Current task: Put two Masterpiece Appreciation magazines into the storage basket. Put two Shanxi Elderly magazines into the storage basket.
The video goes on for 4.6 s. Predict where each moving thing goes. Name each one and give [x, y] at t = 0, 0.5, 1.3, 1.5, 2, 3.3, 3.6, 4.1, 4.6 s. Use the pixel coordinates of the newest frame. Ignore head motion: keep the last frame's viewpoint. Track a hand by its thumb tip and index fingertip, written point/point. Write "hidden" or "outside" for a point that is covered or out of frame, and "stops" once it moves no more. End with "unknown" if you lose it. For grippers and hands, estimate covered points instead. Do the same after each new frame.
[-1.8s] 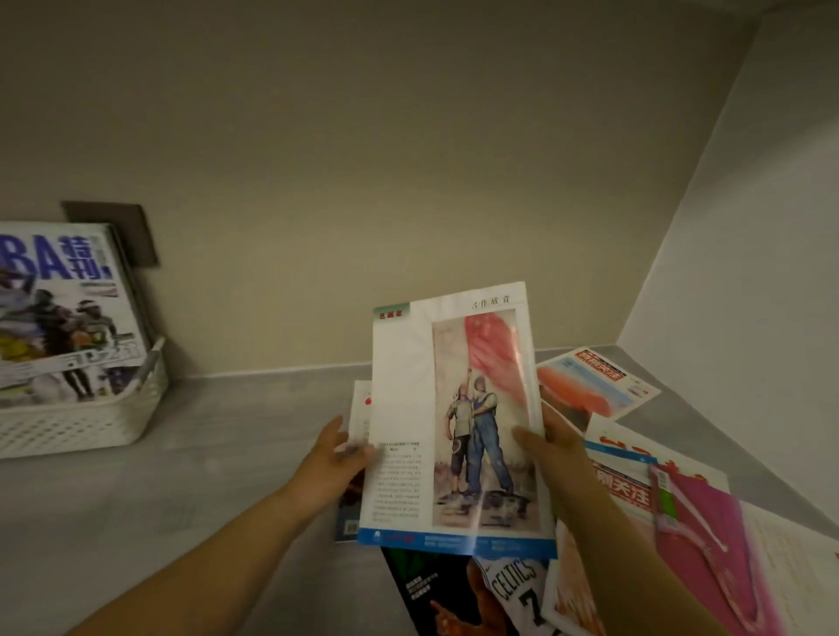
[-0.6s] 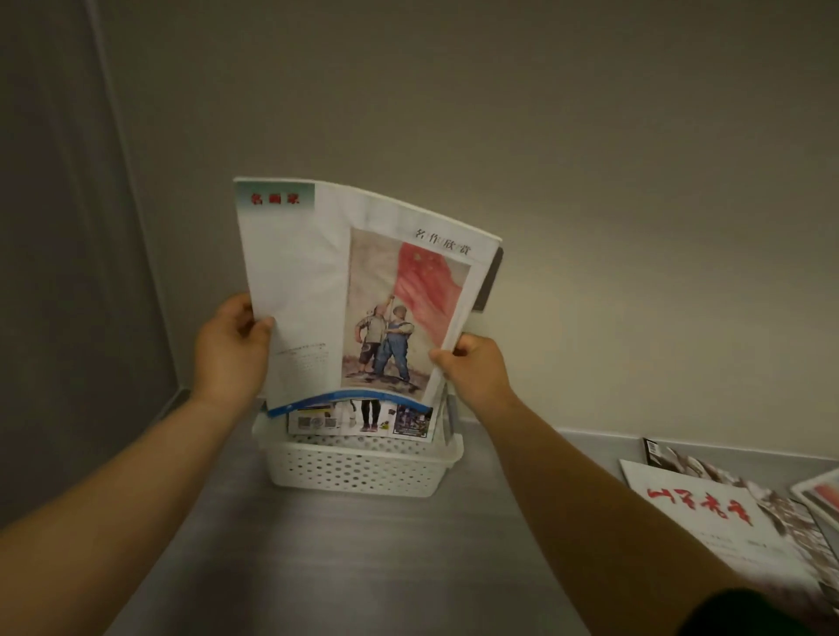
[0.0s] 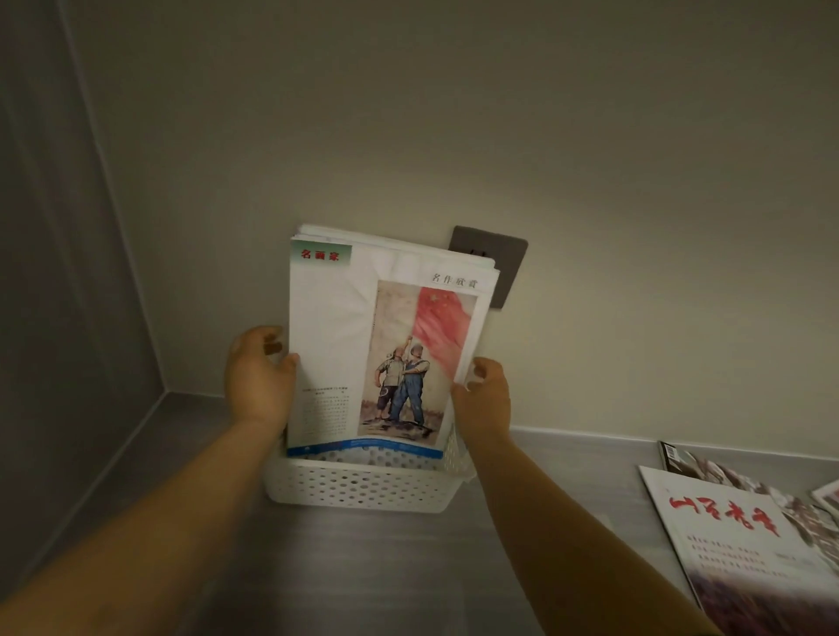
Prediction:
magazine with red flag painting: [380, 351] [376, 343] [293, 324] [293, 324] [293, 324] [293, 324] [293, 324] hidden hidden
Shanxi Elderly magazine with brown forest cover: [745, 561] [745, 561] [745, 561] [745, 561] [798, 615] [487, 371] [397, 297] [385, 359] [382, 349]
left hand: [291, 350]/[277, 323] [318, 349]/[290, 306] outside outside outside [399, 405]/[392, 378] [313, 332]/[303, 309] [298, 370]/[290, 363] [323, 373]/[315, 337]
right hand: [456, 385]/[468, 361] [442, 400]/[462, 348] [775, 619]/[751, 590] outside outside [576, 451]/[569, 442] [479, 362]/[475, 352] [454, 396]/[453, 387] [437, 400]/[451, 354]

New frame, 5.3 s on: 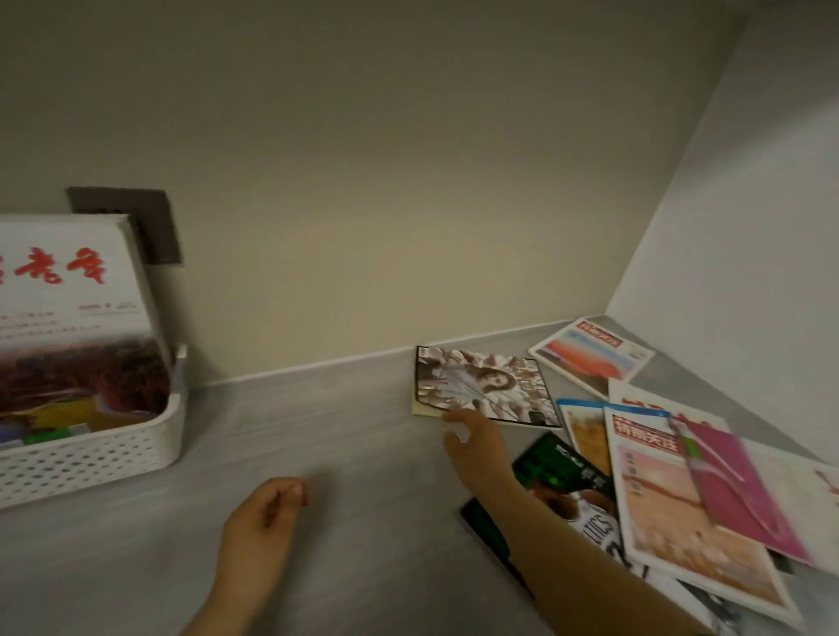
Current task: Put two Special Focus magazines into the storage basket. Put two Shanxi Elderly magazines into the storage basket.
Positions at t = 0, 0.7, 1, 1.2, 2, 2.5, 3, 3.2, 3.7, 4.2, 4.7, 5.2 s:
Special Focus magazine with peach field cover: [678, 509] [678, 509] [681, 499] [680, 496] [521, 412] [196, 388] [16, 300] [2, 308] [41, 347] [34, 345] [21, 353] [21, 353]
left hand: [297, 491]/[313, 501] [645, 520]/[615, 487] [659, 497]/[636, 483] [642, 499]/[639, 486] [446, 448]/[469, 455] [94, 413]/[102, 400] outside outside outside outside [141, 416]/[159, 408] [577, 466]/[603, 480]
right hand: [446, 430]/[440, 413] [711, 515]/[731, 483] [712, 514]/[732, 483] [715, 515]/[734, 484] [569, 412]/[553, 394] [270, 354]/[258, 360] [114, 295]/[112, 301] [100, 299]/[96, 304] [117, 339]/[105, 340] [111, 353]/[132, 326] [277, 367]/[270, 355] [727, 468]/[714, 469]

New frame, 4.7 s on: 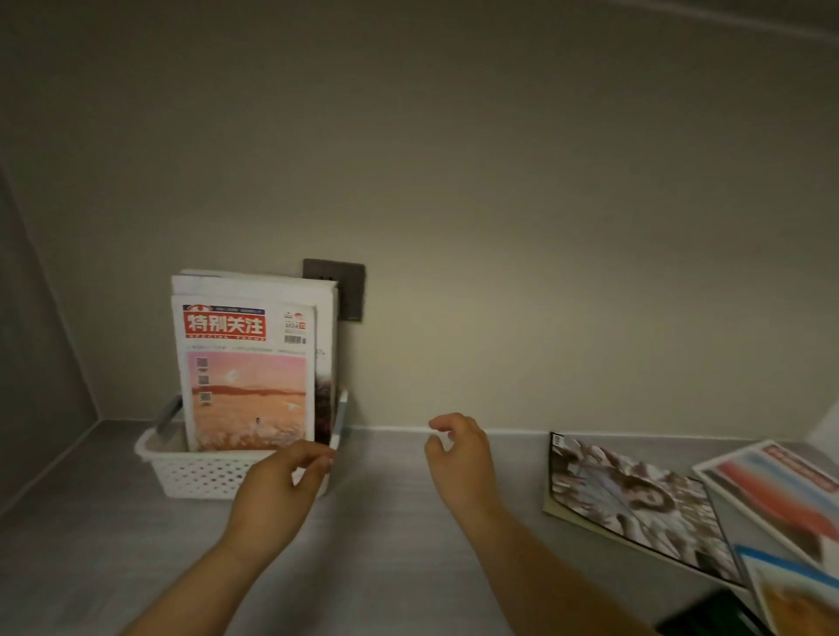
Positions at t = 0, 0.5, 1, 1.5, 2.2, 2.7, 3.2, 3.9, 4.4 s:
Shanxi Elderly magazine with pink cover: outside outside outside outside outside [683, 514] [377, 442] [261, 351] [274, 374]
left hand: [325, 457]/[338, 453] outside outside outside outside [556, 538]/[546, 515] [265, 428]/[281, 411] [168, 365]/[170, 362] [187, 384]/[178, 377]
right hand: [431, 435]/[426, 421] outside outside outside outside [799, 558]/[820, 537] [437, 426]/[430, 412] [302, 329]/[304, 321] [315, 355]/[323, 349]

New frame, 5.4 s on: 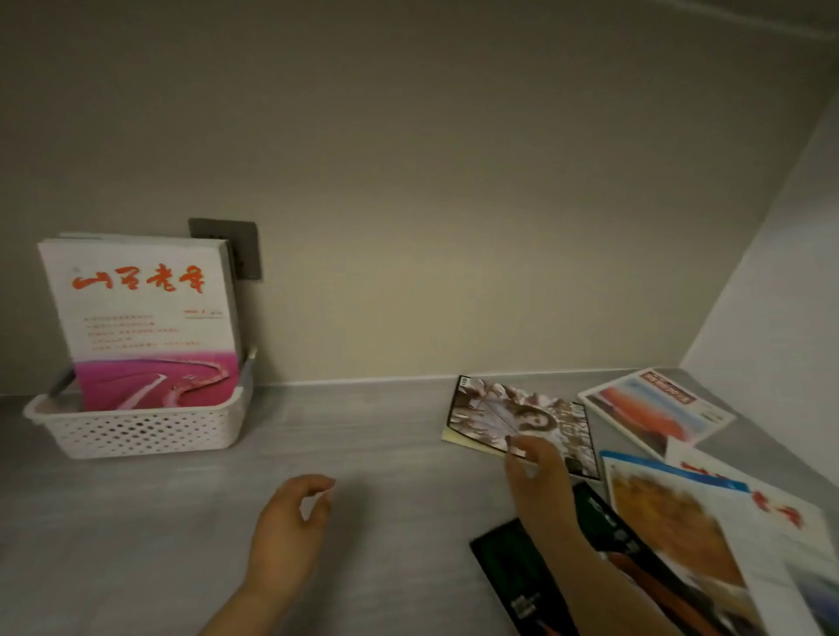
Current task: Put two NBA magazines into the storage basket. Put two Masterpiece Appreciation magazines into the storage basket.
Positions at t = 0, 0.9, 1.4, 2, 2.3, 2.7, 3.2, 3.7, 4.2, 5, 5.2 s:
NBA magazine with Celtics player cover: hidden [597, 625] outside [580, 587] [472, 506] [282, 398] [168, 276] [209, 346] [207, 343] [189, 348] [169, 341]
left hand: [326, 496]/[337, 486] outside/[566, 610] outside/[516, 616] outside/[547, 602] [411, 579]/[414, 533] [143, 449]/[157, 421] [6, 312]/[12, 295] [73, 357]/[80, 351] [86, 334]/[76, 298] [84, 333]/[51, 301] [100, 350]/[79, 318]
right hand: [507, 451]/[504, 436] [656, 608]/[672, 556] [671, 581]/[667, 585] [666, 526]/[656, 518] [546, 459]/[528, 444] [322, 370]/[317, 360] [189, 277]/[191, 272] [220, 336]/[222, 332] [206, 336]/[223, 301] [216, 352]/[246, 324] [285, 369]/[293, 344]

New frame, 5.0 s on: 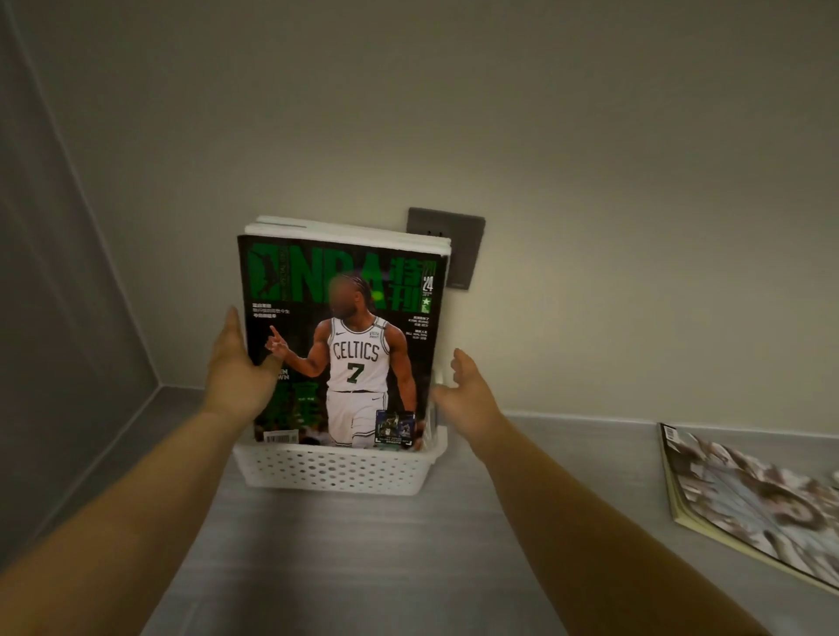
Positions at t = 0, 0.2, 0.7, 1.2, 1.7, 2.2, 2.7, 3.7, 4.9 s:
NBA magazine with Celtics player cover: [345, 351] [325, 341] [325, 341] [325, 341] [325, 341] [325, 341] [325, 341] [325, 341] hidden
magazine with orange landscape painting: outside outside outside outside outside outside [713, 575] [344, 318] [355, 349]
left hand: [282, 344]/[245, 300] [317, 378]/[293, 332] outside outside outside outside outside/[669, 575] [219, 331]/[228, 321] [299, 365]/[243, 312]
right hand: [426, 383]/[449, 346] [512, 417]/[511, 380] outside outside outside outside outside [431, 342]/[423, 335] [418, 395]/[456, 339]

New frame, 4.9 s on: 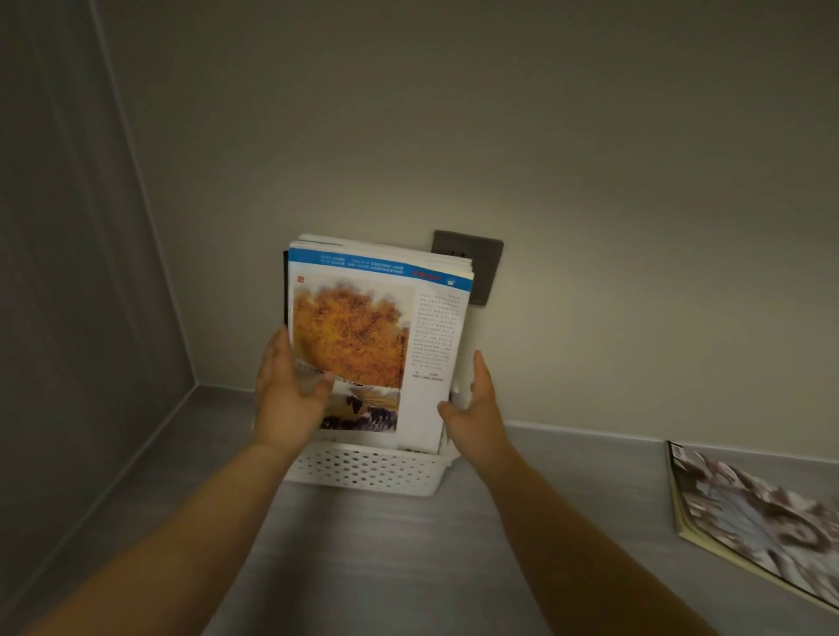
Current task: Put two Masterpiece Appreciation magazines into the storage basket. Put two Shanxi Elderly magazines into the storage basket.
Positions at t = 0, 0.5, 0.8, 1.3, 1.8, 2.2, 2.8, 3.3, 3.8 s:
magazine with orange landscape painting: [375, 357] [338, 343] stops
Shanxi Elderly magazine with green landscape cover: outside outside outside outside outside outside [678, 512] [381, 314] [364, 360]
left hand: [330, 369]/[282, 319] [505, 473]/[501, 453] outside/[784, 635] outside outside outside [616, 537]/[602, 498] [265, 329]/[262, 311] [269, 374]/[268, 366]
right hand: [436, 400]/[472, 350] [675, 495]/[680, 441] outside outside outside outside [838, 530]/[808, 502] [489, 344]/[484, 329] [442, 376]/[441, 367]

